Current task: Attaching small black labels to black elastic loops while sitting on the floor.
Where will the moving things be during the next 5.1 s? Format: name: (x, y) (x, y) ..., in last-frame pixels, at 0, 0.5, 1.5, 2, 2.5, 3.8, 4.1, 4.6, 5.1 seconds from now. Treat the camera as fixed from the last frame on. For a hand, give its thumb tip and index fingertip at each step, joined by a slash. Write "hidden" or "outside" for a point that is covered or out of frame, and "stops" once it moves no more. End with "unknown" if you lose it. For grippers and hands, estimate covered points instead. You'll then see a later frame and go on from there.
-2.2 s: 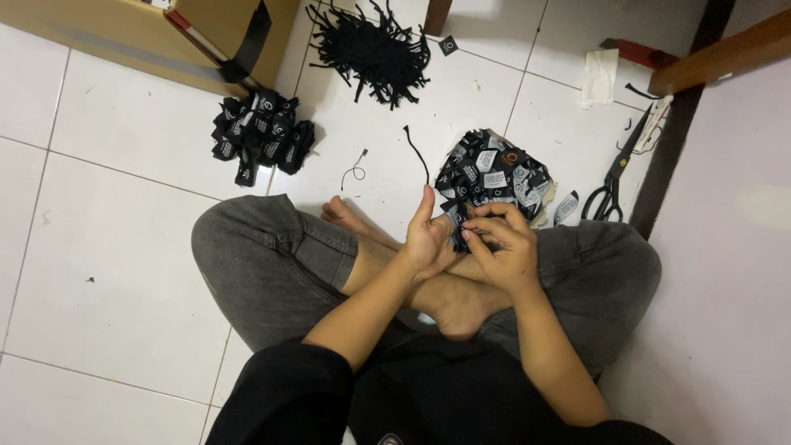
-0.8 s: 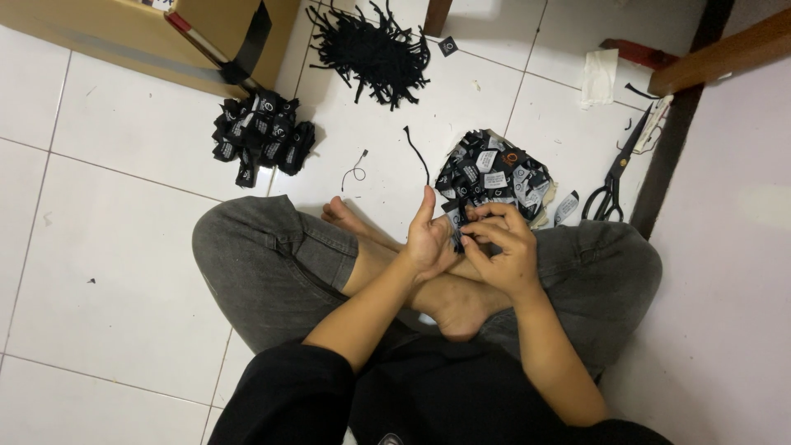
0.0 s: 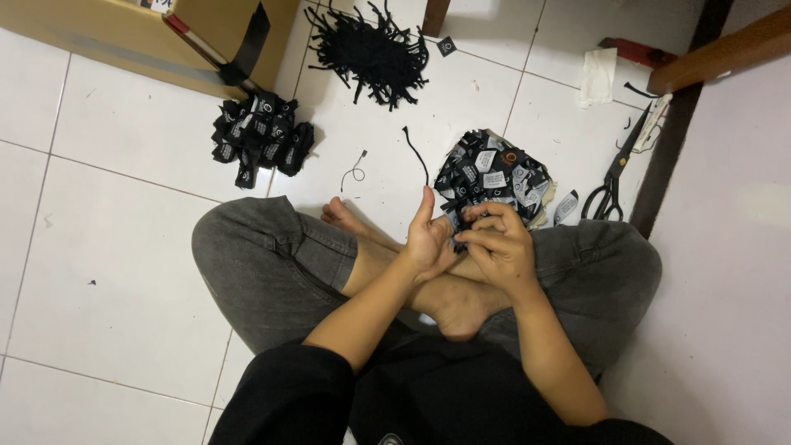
stack of black labels: (456, 226) (455, 224) (467, 217) (452, 213) (452, 211) (447, 218) (444, 226) (433, 230) (447, 210)
left hand: (421, 182)/(482, 206) (419, 179)/(483, 203) (440, 191)/(468, 193) (445, 206)/(448, 202) (444, 196)/(444, 196) (448, 204)/(434, 173) (430, 190)/(437, 178) (410, 198)/(418, 188) (396, 183)/(414, 176)
right hand: (468, 229)/(455, 235) (458, 240)/(464, 232) (470, 223)/(478, 198) (458, 226)/(467, 194) (460, 223)/(463, 195) (456, 227)/(467, 214) (453, 232)/(462, 217) (441, 237)/(433, 219) (457, 222)/(460, 211)

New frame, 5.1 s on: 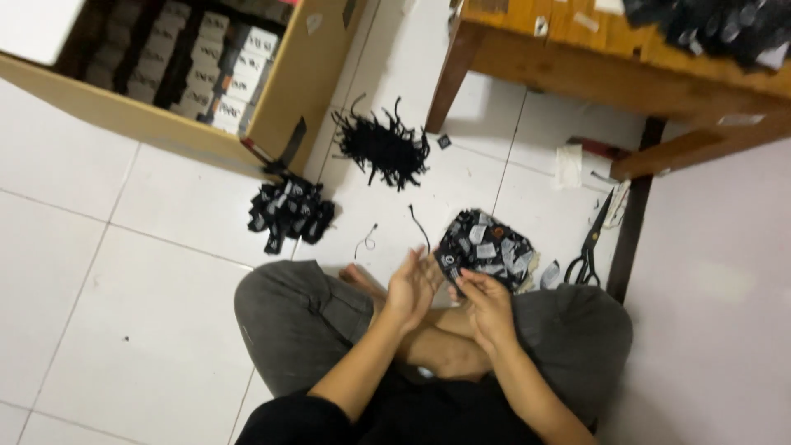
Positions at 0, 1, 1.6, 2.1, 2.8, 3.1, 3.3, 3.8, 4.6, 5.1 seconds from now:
stack of black labels: (451, 271) (379, 240) (404, 264) (456, 296) (535, 311) (547, 318) (552, 317) (533, 313) hidden hidden
black elastic cord: (421, 229) (421, 229) (419, 226) (442, 283) (531, 288) (546, 293) (547, 295) hidden hidden hidden
left hand: (409, 248)/(423, 242) (371, 235)/(386, 239) (409, 265)/(418, 263) (452, 273)/(457, 306) (532, 292)/(532, 305) (549, 302)/(540, 308) (550, 312)/(534, 312) (537, 304)/(525, 303) (532, 303)/(525, 303) (543, 318)/(546, 316)
right hand: (460, 282)/(462, 272) (432, 262)/(428, 253) (423, 244)/(428, 247) (471, 293)/(466, 285) (544, 328)/(543, 323) (550, 325)/(546, 327) (552, 325)/(547, 326) (541, 322)/(535, 324) (550, 313)/(542, 313) (554, 309)/(553, 305)

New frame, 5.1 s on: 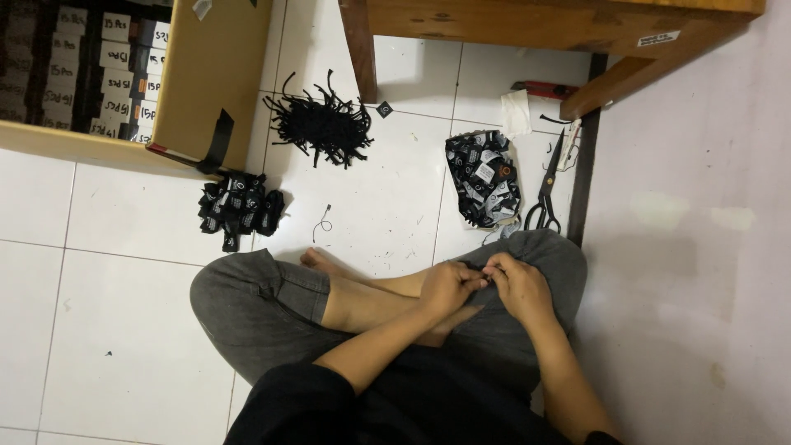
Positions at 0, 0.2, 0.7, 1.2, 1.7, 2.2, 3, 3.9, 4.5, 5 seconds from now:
left hand: (480, 281)/(484, 278) (480, 280)/(482, 280) (476, 282)/(478, 276) (474, 278)/(476, 279) (471, 278)/(475, 280) (471, 280)/(474, 282) (470, 277)/(475, 276) (461, 282)/(464, 283) (461, 279)/(463, 281) (475, 271)/(475, 270)

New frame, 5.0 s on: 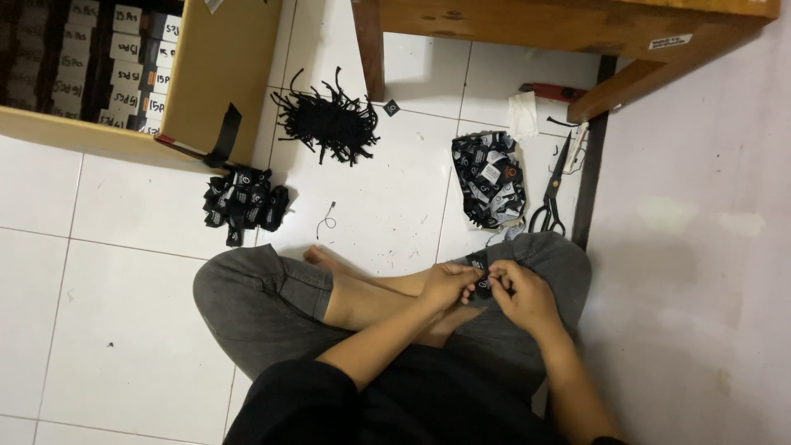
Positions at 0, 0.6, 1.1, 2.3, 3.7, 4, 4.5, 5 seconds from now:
stack of black labels: (481, 274) (480, 276) (479, 276) (477, 277) (480, 275) (477, 277) (473, 278) (452, 270)
left hand: (479, 274)/(479, 273) (481, 281)/(482, 276) (474, 277)/(479, 274) (469, 279)/(473, 279) (471, 283)/(472, 280) (463, 280)/(466, 279) (463, 277)/(463, 282) (450, 281)/(440, 262)
right hand: (496, 283)/(493, 269) (487, 271)/(488, 268) (484, 278)/(480, 261) (481, 276)/(477, 273) (483, 281)/(489, 283) (490, 278)/(496, 285) (486, 277)/(490, 282) (455, 287)/(468, 253)

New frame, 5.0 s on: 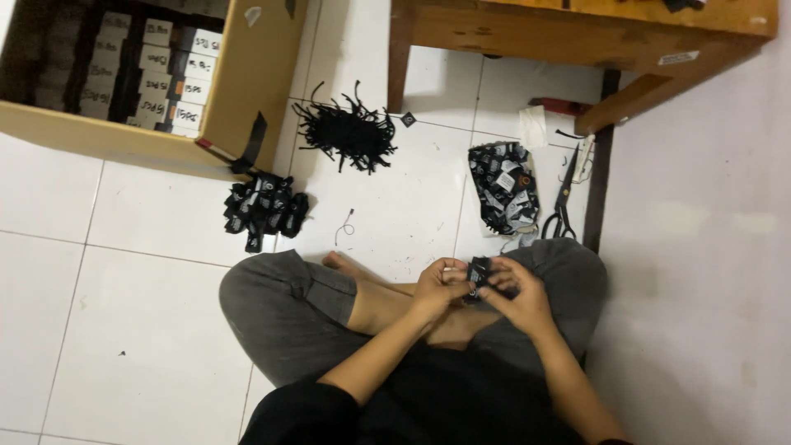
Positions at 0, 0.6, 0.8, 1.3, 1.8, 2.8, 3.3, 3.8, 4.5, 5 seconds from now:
stack of black labels: (477, 277) (419, 270) (369, 231) (242, 189) (235, 193) (218, 202) stops
single small black label: hidden hidden hidden hidden hidden hidden hidden (508, 200) (440, 228) (419, 245)
left hand: (475, 288)/(464, 269) (420, 276)/(417, 269) (368, 241)/(368, 236) (251, 191)/(244, 190) (221, 176)/(220, 182) (315, 223)/(307, 223) (303, 214)/(298, 213) (346, 215)/(342, 208) (414, 241)/(410, 232) (413, 253)/(414, 242)
right hand: (482, 293)/(494, 260) (421, 258)/(438, 228) (419, 263)/(427, 243) (422, 283)/(425, 266) (418, 284)/(421, 268) (480, 234)/(480, 234) (498, 196)/(501, 187) (502, 200)/(503, 195) (438, 228)/(443, 217) (424, 241)/(425, 233)

